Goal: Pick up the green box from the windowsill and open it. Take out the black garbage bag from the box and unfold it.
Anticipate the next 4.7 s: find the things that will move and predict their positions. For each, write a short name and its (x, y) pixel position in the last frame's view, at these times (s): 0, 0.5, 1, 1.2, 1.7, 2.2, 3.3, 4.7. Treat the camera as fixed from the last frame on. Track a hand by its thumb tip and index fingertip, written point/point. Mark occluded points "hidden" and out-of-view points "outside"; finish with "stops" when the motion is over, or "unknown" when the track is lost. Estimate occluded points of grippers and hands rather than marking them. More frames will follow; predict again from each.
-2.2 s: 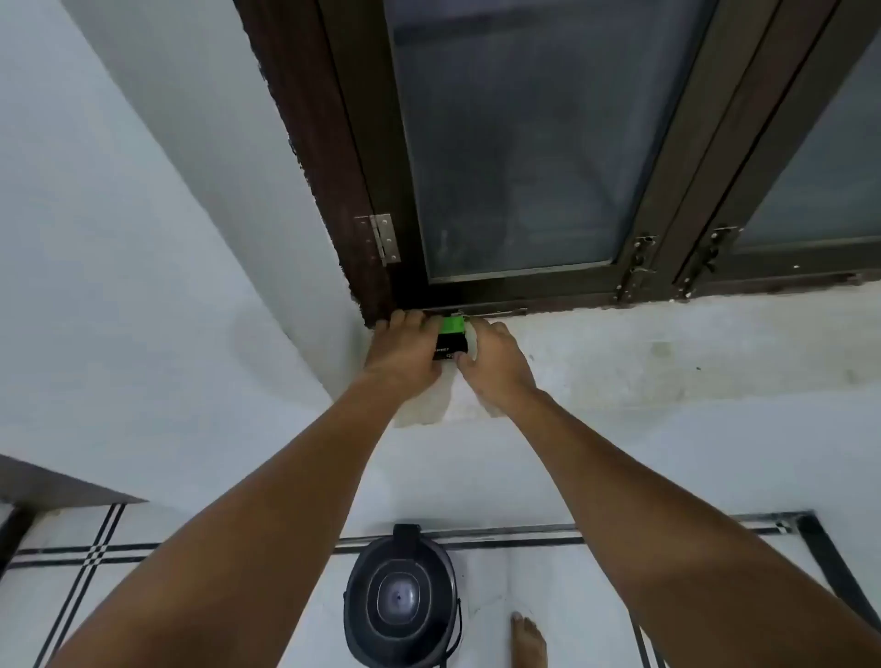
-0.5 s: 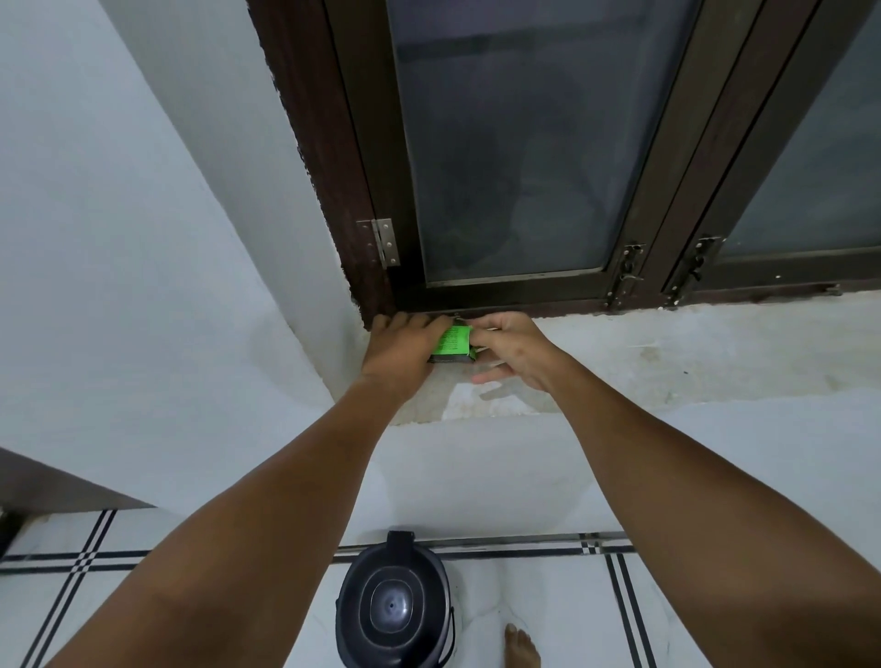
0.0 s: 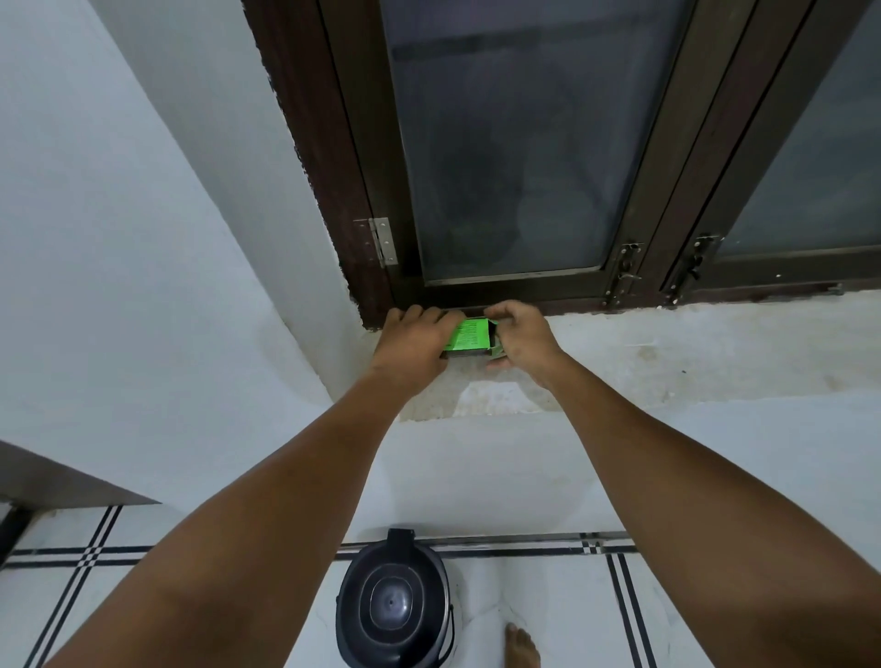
green and black cardboard box: (457, 336) (482, 306) (486, 261) (474, 273) (460, 283) (431, 307) (455, 348) (455, 348)
roll of black garbage bags: hidden hidden hidden hidden (501, 332) (499, 320) (455, 297) (431, 346)
left hand: (439, 356)/(455, 308) (435, 307)/(462, 281) (479, 276)/(430, 223) (465, 266)/(424, 247) (433, 276)/(414, 265) (411, 308)/(398, 314) (453, 297)/(454, 303) (448, 302)/(457, 315)
right hand: (502, 325)/(486, 317) (485, 323)/(471, 324) (504, 288)/(478, 302) (497, 297)/(477, 314) (490, 298)/(474, 321) (493, 307)/(502, 315) (467, 309)/(480, 300) (458, 309)/(460, 313)

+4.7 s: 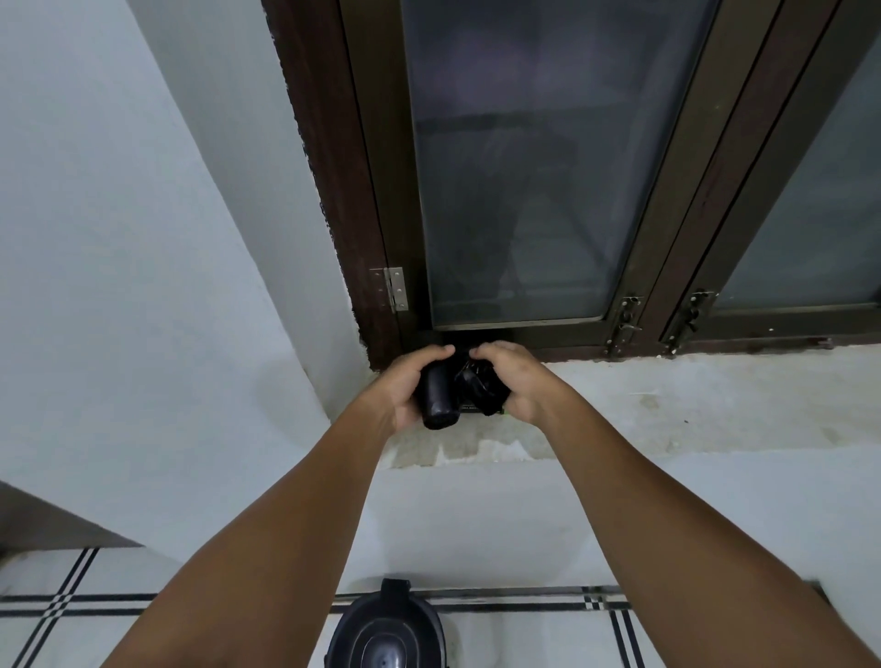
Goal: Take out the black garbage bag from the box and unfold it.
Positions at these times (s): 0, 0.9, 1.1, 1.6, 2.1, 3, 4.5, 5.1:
roll of black garbage bags: (439, 391) (420, 378) (425, 381) (427, 393) (419, 402) (429, 395) (436, 396) (451, 353)
black garbage bag: (482, 386) (478, 376) (482, 385) (483, 391) (480, 411) (490, 399) (483, 402) (478, 386)
left hand: (458, 349)/(465, 361) (428, 333)/(446, 354) (435, 332)/(451, 358) (435, 339)/(454, 364) (439, 369)/(440, 365) (457, 364)/(449, 365) (468, 366)/(444, 351) (463, 349)/(441, 339)
right hand: (466, 356)/(468, 359) (497, 362)/(490, 350) (496, 351)/(489, 358) (490, 386)/(487, 368) (450, 385)/(467, 383) (464, 381)/(475, 379) (468, 384)/(476, 386) (476, 359)/(483, 371)

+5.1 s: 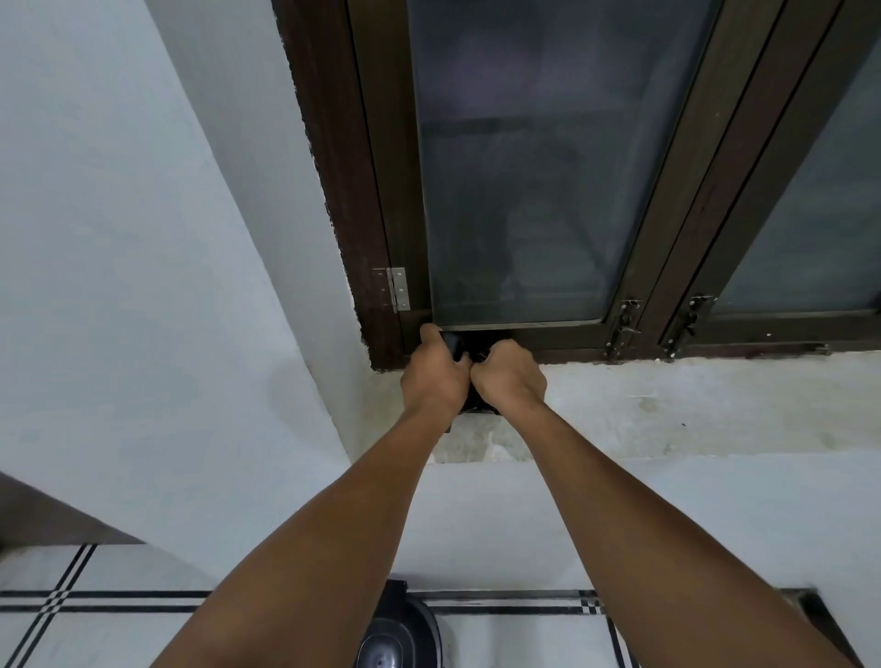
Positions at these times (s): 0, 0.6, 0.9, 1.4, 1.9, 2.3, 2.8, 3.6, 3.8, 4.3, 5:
roll of black garbage bags: (452, 353) (444, 381) (438, 389) (452, 388) (452, 387) (451, 385) (449, 383) (432, 390) (431, 413) (447, 383) (461, 382)
black garbage bag: (478, 386) (489, 389) (498, 407) (488, 407) (483, 411) (485, 412) (502, 404) (485, 406) (511, 387) (537, 385) (607, 393)
left hand: (464, 349)/(441, 339) (459, 331)/(434, 335) (458, 355)/(445, 347) (454, 349)/(465, 360) (451, 349)/(449, 360) (449, 345)/(457, 355) (444, 341)/(441, 348) (447, 351)/(462, 363) (442, 377)/(453, 385) (459, 341)/(467, 353) (474, 340)/(467, 348)
right hand: (476, 359)/(483, 371) (483, 347)/(482, 361) (455, 376)/(456, 377) (474, 365)/(459, 376) (478, 370)/(461, 382) (481, 370)/(461, 382) (477, 355)/(475, 369) (492, 355)/(465, 366) (505, 317)/(512, 350) (523, 373)/(523, 363) (511, 332)/(517, 330)

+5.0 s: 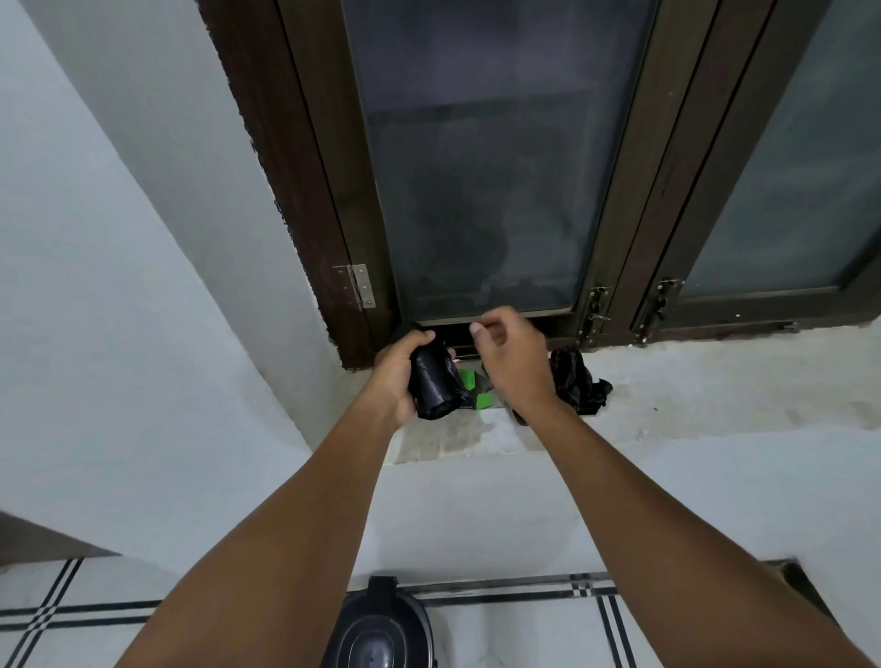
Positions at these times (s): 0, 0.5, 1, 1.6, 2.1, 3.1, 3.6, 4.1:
green and black cardboard box: (465, 386) (465, 386) (465, 386) (441, 390) (407, 360) (429, 374) (428, 356) (435, 374)
roll of black garbage bags: (431, 377) (423, 378) (431, 362) (484, 348) (476, 344) (471, 352) (447, 331) hidden
left hand: (441, 335)/(437, 343) (430, 341)/(430, 345) (444, 323)/(426, 325) (433, 407)/(436, 354) (400, 378)/(392, 350) (429, 395)/(428, 354) (441, 382)/(416, 350) (452, 400)/(432, 338)
right hand: (477, 325)/(483, 323) (437, 354)/(443, 370) (419, 373)/(435, 352) (484, 357)/(493, 346) (476, 337)/(493, 342) (453, 352)/(476, 343) (457, 341)/(481, 319) (449, 345)/(479, 307)

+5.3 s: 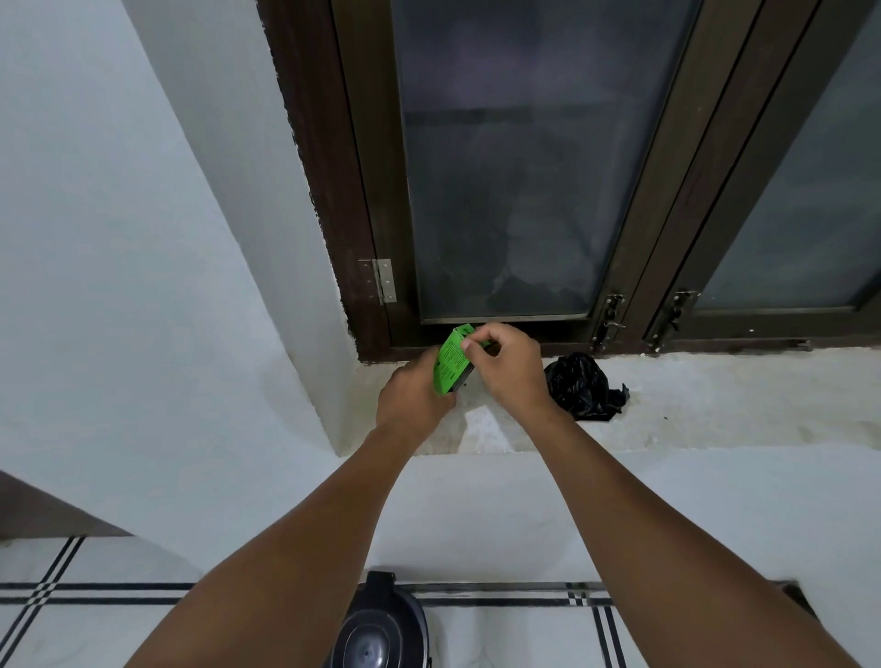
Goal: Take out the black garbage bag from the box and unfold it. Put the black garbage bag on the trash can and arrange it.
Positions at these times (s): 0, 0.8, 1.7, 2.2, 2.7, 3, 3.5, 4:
green and black cardboard box: (454, 361) (410, 372) (402, 381) stops
black garbage bag: (582, 387) (563, 390) (393, 517) outside outside outside outside (196, 661)
left hand: (458, 394)/(442, 352) (440, 388)/(435, 361) (356, 491)/(374, 494) (226, 567)/(259, 589) outside (74, 607)/(85, 608) outside (176, 639)/(201, 631)
right hand: (466, 341)/(470, 347) (536, 385)/(563, 353) (436, 477)/(451, 492) (266, 660)/(282, 638) outside outside (202, 631)/(217, 643) (251, 666)/(285, 651)

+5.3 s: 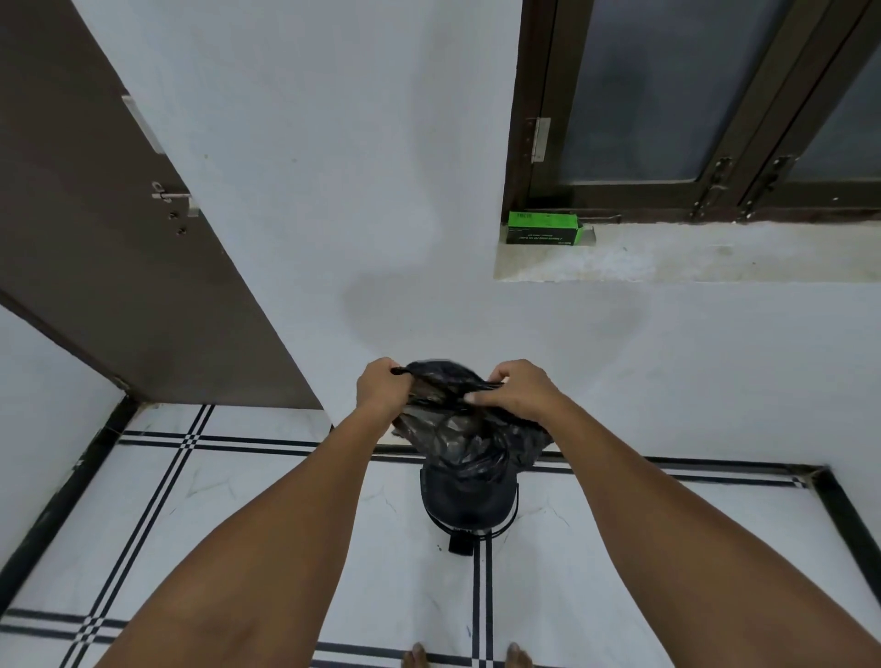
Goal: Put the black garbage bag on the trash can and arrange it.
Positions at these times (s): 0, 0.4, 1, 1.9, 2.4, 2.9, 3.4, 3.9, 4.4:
black garbage bag: (464, 417) (469, 423) (471, 436) (462, 436) (458, 367) (458, 383) (474, 391) (474, 441) (462, 423)
left hand: (401, 378)/(405, 383) (462, 392)/(451, 400) (471, 396)/(461, 395) (444, 377)/(456, 389) (448, 380)/(460, 390) (435, 382)/(445, 392) (430, 381)/(440, 391) (444, 378)/(458, 392) (436, 403)/(438, 387)
right hand: (466, 398)/(491, 397) (514, 388)/(503, 378) (497, 392)/(495, 398) (465, 389)/(472, 383) (473, 404)/(468, 390) (453, 412)/(452, 397) (455, 422)/(460, 411) (457, 425)/(454, 414) (487, 425)/(502, 401)

